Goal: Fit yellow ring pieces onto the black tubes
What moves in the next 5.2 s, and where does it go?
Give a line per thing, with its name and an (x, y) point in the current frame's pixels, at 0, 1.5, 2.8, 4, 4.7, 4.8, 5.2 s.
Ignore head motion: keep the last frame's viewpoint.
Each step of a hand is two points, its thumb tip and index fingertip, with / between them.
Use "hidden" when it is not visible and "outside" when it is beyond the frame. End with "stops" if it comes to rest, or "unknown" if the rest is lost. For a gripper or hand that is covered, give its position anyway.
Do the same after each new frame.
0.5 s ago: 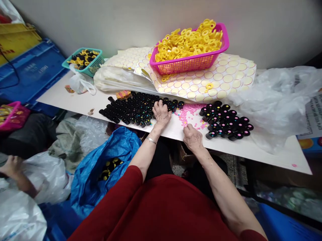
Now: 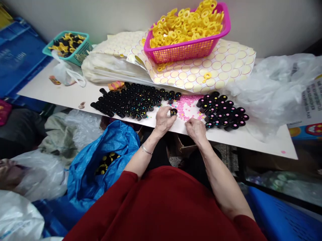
black tube with colored dots: (173, 112) (182, 123) (184, 122) (178, 108) (184, 111) (184, 111) (188, 109)
left hand: (174, 115)/(172, 110) (186, 127)/(183, 121) (184, 124)/(187, 119) (183, 111)/(178, 105) (187, 112)/(183, 107) (188, 113)/(183, 108) (192, 112)/(188, 106)
right hand: (187, 123)/(186, 125) (192, 122)/(190, 121) (187, 116)/(183, 118) (181, 117)/(190, 115) (184, 114)/(186, 110) (182, 112)/(185, 109) (180, 119)/(179, 109)

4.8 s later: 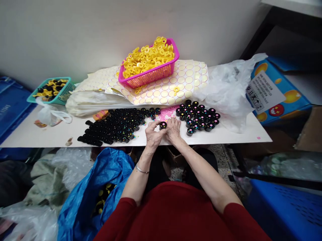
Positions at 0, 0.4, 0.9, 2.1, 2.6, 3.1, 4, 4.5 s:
black tube with colored dots: (163, 125) (166, 123) (183, 126) (184, 126) hidden hidden hidden hidden
black tube with colored dots: hidden hidden hidden hidden (167, 136) (168, 136) (172, 132) (175, 124)
left hand: (167, 126)/(162, 122) (170, 124)/(166, 120) (188, 127)/(186, 125) (139, 126)/(135, 126) (172, 138)/(169, 132) (172, 138)/(172, 133) (177, 133)/(173, 129) (155, 126)/(153, 123)
right hand: (165, 125)/(167, 122) (165, 132)/(161, 123) (179, 150)/(176, 143) (171, 133)/(171, 136) (174, 133)/(173, 134) (171, 134)/(171, 136) (177, 141)/(176, 139) (177, 140)/(175, 139)

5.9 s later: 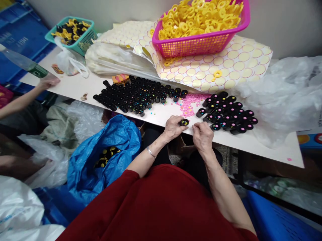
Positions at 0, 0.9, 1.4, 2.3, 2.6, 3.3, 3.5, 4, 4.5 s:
black tube with colored dots: (184, 123) (193, 124) (204, 119) (204, 119) (204, 119) (204, 119) (204, 119) (204, 119) hidden
black tube with colored dots: hidden hidden (140, 113) (142, 110) (172, 120) (183, 122) (182, 123) (188, 124) (204, 120)
left hand: (187, 127)/(186, 122) (195, 127)/(192, 124) (167, 111)/(162, 109) (146, 109)/(143, 112) (174, 122)/(171, 118) (184, 126)/(185, 120) (184, 126)/(186, 123) (188, 127)/(189, 122) (208, 125)/(204, 111)
right hand: (195, 125)/(192, 127) (198, 126)/(197, 125) (191, 129)/(188, 124) (189, 124)/(187, 127) (189, 124)/(187, 125) (189, 121)/(186, 121) (187, 122)/(185, 123) (194, 123)/(191, 123) (215, 125)/(253, 117)

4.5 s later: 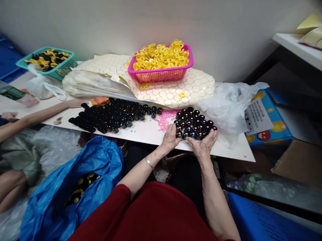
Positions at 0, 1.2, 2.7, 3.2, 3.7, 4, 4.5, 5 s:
black tube with colored dots: hidden (153, 121) (155, 136) (157, 135) (156, 136) (156, 135) (158, 136) (159, 136)
left hand: (183, 137)/(178, 125) (154, 121)/(152, 119) (158, 137)/(158, 134) (159, 138)/(158, 134) (156, 138)/(157, 134) (157, 138)/(157, 134) (159, 139)/(158, 134) (161, 140)/(160, 134)
right hand: (187, 136)/(212, 127) (165, 132)/(163, 132) (156, 134)/(156, 136) (160, 131)/(159, 133) (162, 131)/(162, 133) (161, 130)/(161, 130) (167, 136)/(166, 138) (168, 139)/(167, 140)

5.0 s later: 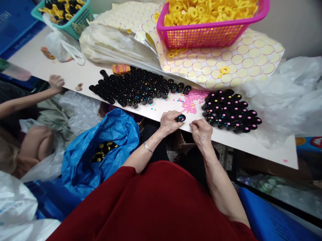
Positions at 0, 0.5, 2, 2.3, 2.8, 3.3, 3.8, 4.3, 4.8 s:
black tube with colored dots: (181, 118) (180, 118) (182, 119) (180, 120) (179, 119) (189, 127) (229, 128) (229, 131) (229, 131)
black tube with colored dots: (187, 90) (187, 90) (187, 90) (187, 90) (187, 90) (187, 90) (187, 90) (187, 88) (188, 108)
left hand: (183, 123)/(182, 116) (182, 123)/(182, 116) (184, 123)/(183, 118) (182, 122)/(183, 119) (180, 121)/(182, 117) (188, 129)/(189, 127) (188, 88)/(183, 85) (190, 91)/(187, 89) (187, 110)/(188, 104)
right hand: (192, 123)/(190, 124) (194, 119)/(192, 122) (193, 120)/(190, 122) (184, 117)/(182, 120) (184, 118)/(180, 120) (190, 130)/(189, 125) (228, 130)/(232, 126) (196, 122)/(191, 122) (198, 118)/(197, 122)

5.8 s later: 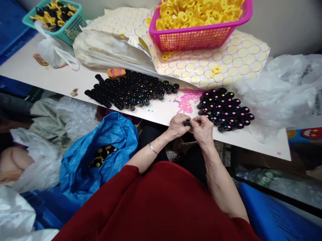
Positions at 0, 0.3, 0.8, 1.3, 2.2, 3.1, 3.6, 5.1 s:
black tube with colored dots: (187, 123) (187, 124) (208, 127) (216, 127) stops
black tube with colored dots: hidden hidden hidden hidden (170, 108) (173, 114) (173, 115) (201, 124)
left hand: (188, 126)/(191, 121) (190, 126)/(192, 123) (204, 130)/(208, 126) (174, 95)/(174, 93) (174, 110)/(172, 103) (177, 118)/(176, 112) (176, 118)/(176, 112) (166, 95)/(163, 92)
right hand: (192, 119)/(192, 121) (193, 122)/(193, 125) (206, 130)/(212, 126) (214, 128)/(221, 127) (180, 113)/(177, 113) (179, 111)/(176, 112) (176, 113)/(173, 115) (180, 111)/(177, 110)

